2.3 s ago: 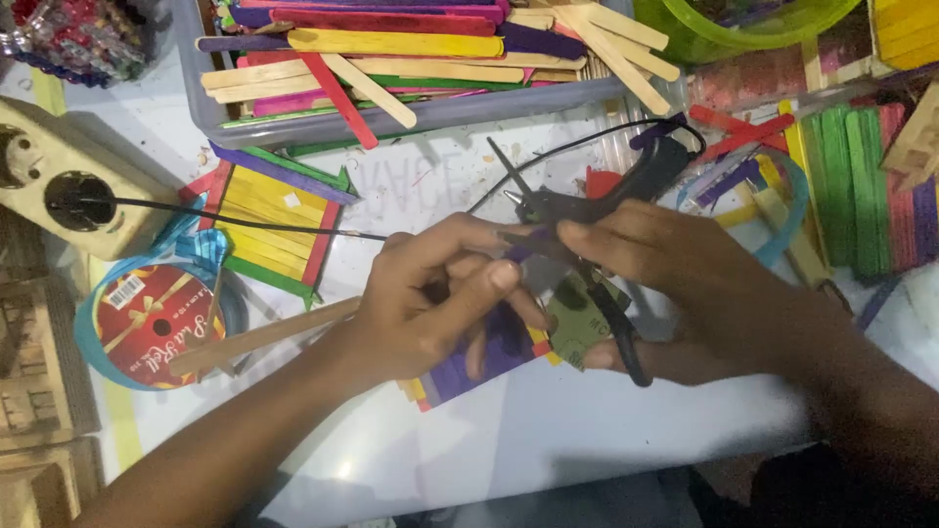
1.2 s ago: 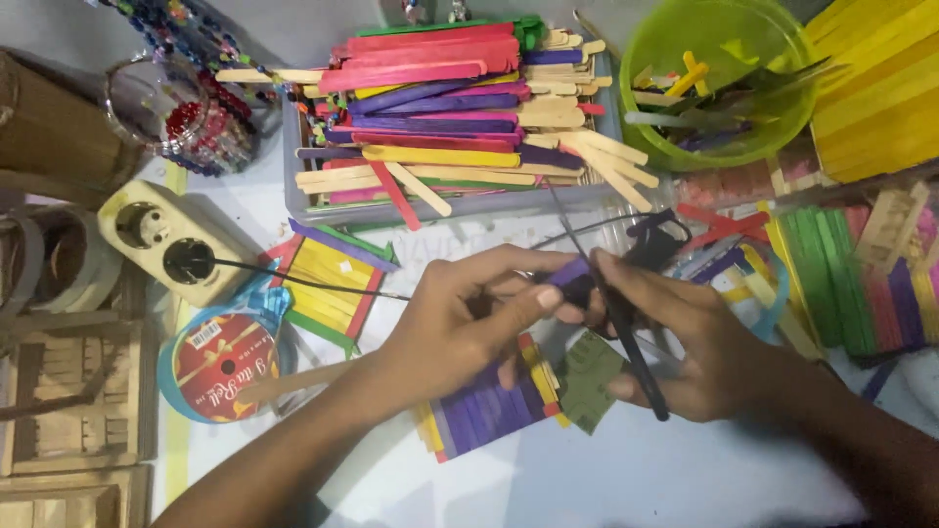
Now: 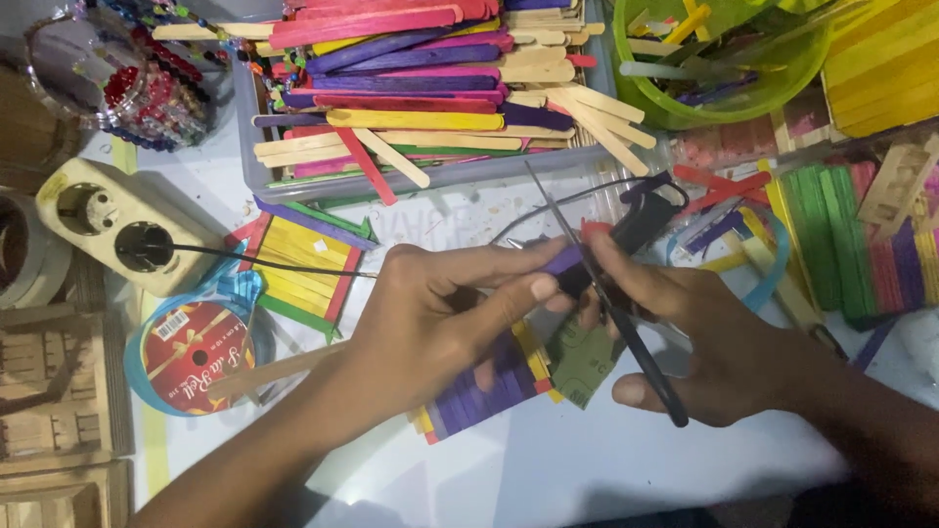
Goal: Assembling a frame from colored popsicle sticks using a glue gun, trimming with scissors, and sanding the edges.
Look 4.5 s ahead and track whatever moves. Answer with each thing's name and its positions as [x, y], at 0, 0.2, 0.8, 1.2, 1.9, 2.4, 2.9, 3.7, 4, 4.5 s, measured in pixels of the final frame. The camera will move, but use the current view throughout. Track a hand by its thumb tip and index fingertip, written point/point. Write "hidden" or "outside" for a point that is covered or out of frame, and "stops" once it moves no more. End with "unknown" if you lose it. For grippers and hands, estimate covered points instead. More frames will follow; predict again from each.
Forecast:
black-handled scissors: [607, 298] [605, 301] [607, 307] [607, 307] [604, 302] [602, 307] [605, 307] [614, 307] [682, 246] [811, 147]
purple popsicle stick: [559, 264] [559, 266] [557, 269] [558, 271] [560, 273] [560, 275] [561, 279] [565, 279] [572, 279] [566, 273]
left hand: [542, 291]/[566, 251] [541, 295]/[564, 254] [540, 293]/[568, 261] [541, 292]/[568, 261] [543, 294]/[571, 262] [545, 297]/[572, 267] [545, 299]/[570, 278] [546, 298]/[573, 260] [551, 301]/[579, 259] [555, 295]/[589, 242]
right hand: [620, 395]/[600, 235] [620, 395]/[596, 242] [621, 399]/[594, 251] [619, 406]/[593, 252] [603, 397]/[596, 254] [607, 400]/[598, 249] [604, 402]/[590, 259] [593, 385]/[597, 256] [638, 306]/[642, 287] [718, 201]/[763, 58]

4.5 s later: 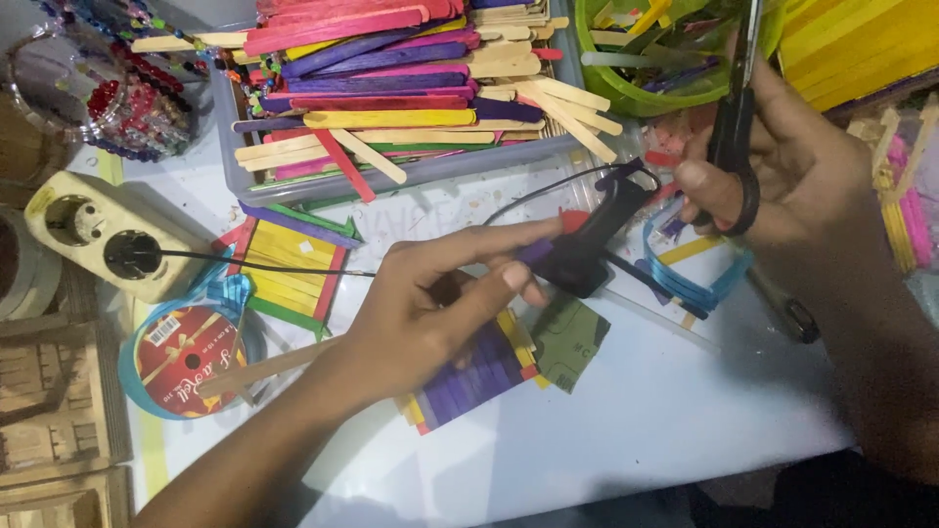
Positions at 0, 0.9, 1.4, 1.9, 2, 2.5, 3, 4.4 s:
black-handled scissors: [735, 117] [714, 192] stops
purple popsicle stick: [533, 254] [544, 269] [548, 281] [506, 222] [478, 203] [490, 265] [627, 279] [510, 297]
sandpaper piece: [568, 342] [568, 342] [555, 333] [604, 392] [615, 393] [538, 262] [450, 296] [455, 260]
left hand: [522, 275]/[553, 223] [528, 283]/[552, 260] [534, 293]/[561, 276] [487, 248]/[499, 221] [468, 235]/[469, 206] [479, 243]/[447, 221] [531, 305]/[498, 290] [449, 315]/[470, 300]
right hand: [677, 179]/[711, 41] [748, 257]/[727, 213] [554, 391]/[557, 349] [706, 405]/[697, 442] [685, 356]/[674, 363] [572, 262]/[573, 246] [556, 312]/[546, 276] [484, 290]/[504, 286]

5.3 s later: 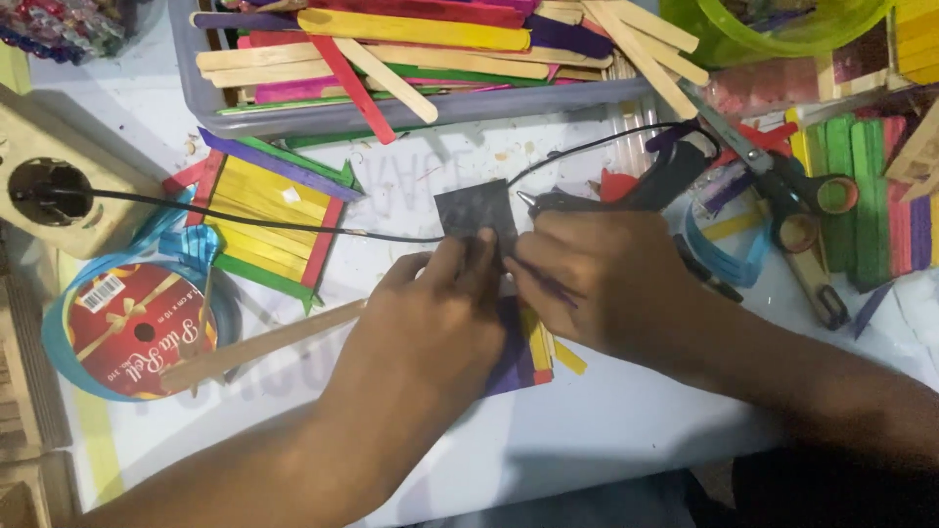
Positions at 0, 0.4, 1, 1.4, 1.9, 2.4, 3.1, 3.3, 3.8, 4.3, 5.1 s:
purple popsicle stick: [546, 280] [710, 239] [662, 220] [569, 273] [548, 271] [532, 268] [536, 281] [548, 286] [534, 275] [520, 267] [542, 282]
sandpaper piece: [477, 217] [477, 223] [471, 227] [461, 237] [460, 236] stops
left hand: [466, 321]/[492, 287] [483, 317]/[499, 301] [466, 330]/[482, 270] [467, 337]/[478, 295] [465, 332]/[481, 291] [470, 332]/[490, 299] [481, 343]/[493, 271] [480, 349]/[493, 279] [484, 348]/[497, 277] [478, 349]/[487, 275] [484, 351]/[498, 273]
right hand: [514, 259]/[553, 279] [579, 253]/[596, 267] [559, 254]/[541, 242] [517, 286]/[506, 272] [511, 273]/[531, 281] [492, 267]/[526, 289] [502, 277]/[535, 296] [511, 278]/[547, 293] [499, 265]/[523, 286] [464, 264]/[492, 274] [499, 281]/[514, 293]

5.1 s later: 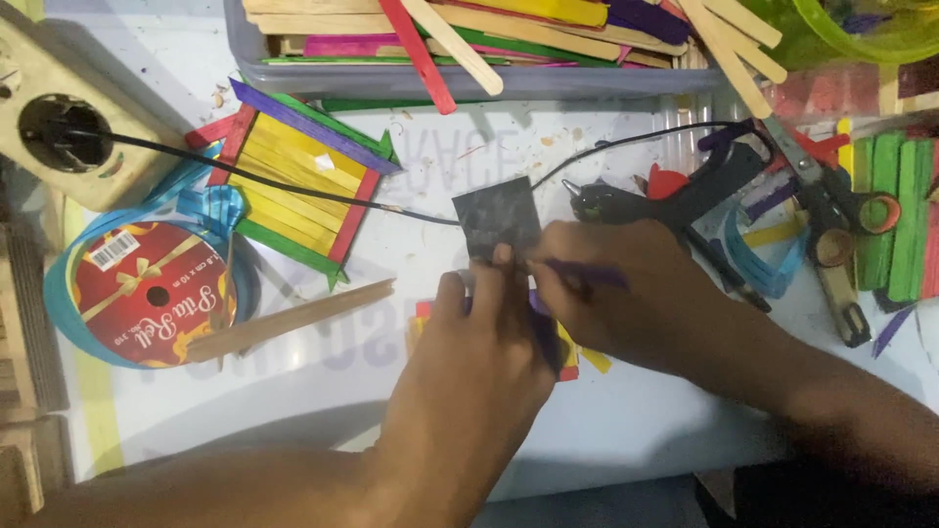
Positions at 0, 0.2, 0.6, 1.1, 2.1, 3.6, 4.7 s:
purple popsicle stick: [584, 273] [570, 262] [589, 282] [576, 269] [573, 248] outside outside
sandpaper piece: [496, 220] [494, 216] [501, 218] [497, 216] [495, 218] [598, 227] [598, 227]
purple stick panel with yellow and red edges: [550, 339] [550, 339] [550, 339] [550, 339] [550, 339] [550, 339] [581, 322]
left hand: [516, 340]/[540, 260] [510, 338]/[532, 270] [510, 334]/[539, 279] [507, 332]/[536, 275] [516, 335]/[537, 264] [704, 380]/[742, 213] [600, 340]/[578, 306]
right hand: [538, 268]/[553, 282] [525, 251]/[557, 278] [545, 277]/[578, 299] [530, 249]/[565, 282] [530, 239]/[537, 249] [804, 237]/[800, 219] [834, 274]/[843, 237]

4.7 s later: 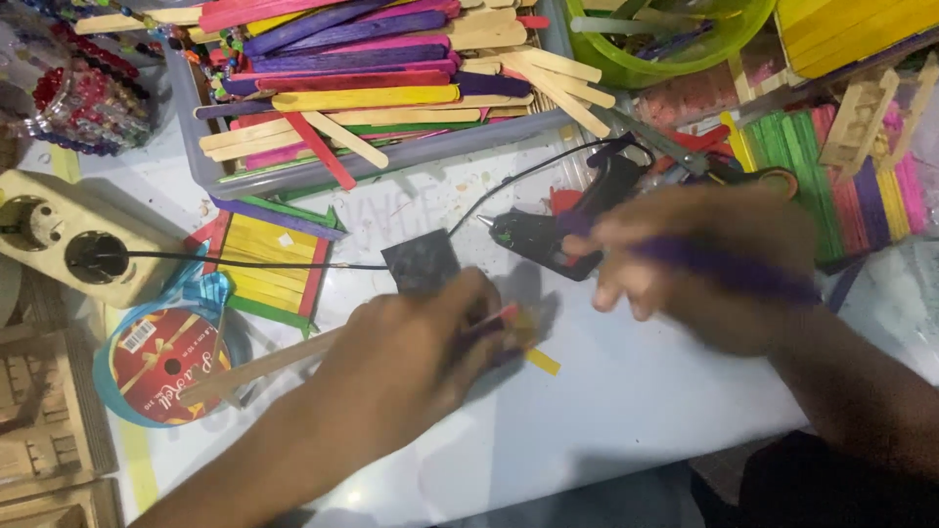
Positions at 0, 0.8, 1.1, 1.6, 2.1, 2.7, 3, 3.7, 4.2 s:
purple popsicle stick: [697, 261] [544, 331] [564, 314] stops
purple stick panel with yellow and red edges: [487, 331] [445, 264] [462, 280] [517, 360] [505, 282] [507, 303] stops
black hot glue gun: [578, 226] [578, 226] [578, 226] [565, 246] [674, 200] [612, 243] [597, 244] [597, 241] [605, 254]
left hand: [507, 344]/[484, 319] [392, 235]/[389, 230] [414, 260]/[400, 245] [493, 362]/[505, 348] [481, 261]/[451, 270] [494, 277]/[465, 285] [498, 278]/[460, 289] stops
right hand: [621, 257]/[606, 229] [615, 337]/[565, 347] [698, 200]/[669, 190] [565, 247]/[547, 211] [666, 245]/[624, 227] [619, 274]/[604, 219] [605, 271]/[589, 222] [602, 267]/[588, 219] [609, 287]/[599, 227]

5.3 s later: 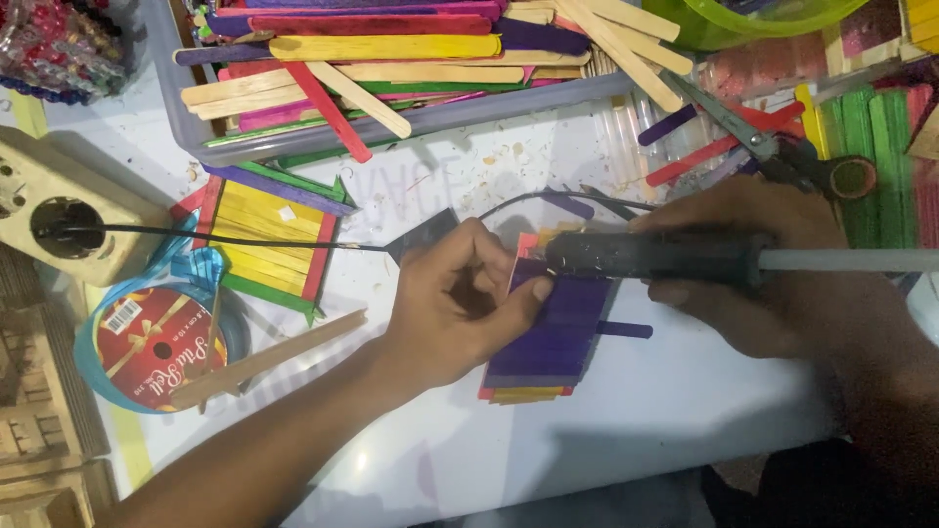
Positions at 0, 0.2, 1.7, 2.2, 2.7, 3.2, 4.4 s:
purple stick panel with yellow and red edges: [550, 320] [550, 320] [535, 295] [515, 293] stops
black hot glue gun: [656, 255] [657, 254] [721, 221] [704, 224] [697, 226] [705, 223] [699, 231]
left hand: [544, 283]/[502, 294] [545, 284]/[498, 295] [508, 259]/[473, 271] [485, 262]/[454, 269] [484, 261]/[454, 268] [483, 259]/[455, 269] [477, 258]/[450, 268]
right hand: [657, 291]/[652, 227] [657, 288]/[651, 223] [723, 256]/[710, 186] [702, 251]/[699, 192] [695, 256]/[696, 194] [709, 248]/[693, 198] [699, 262]/[691, 201]

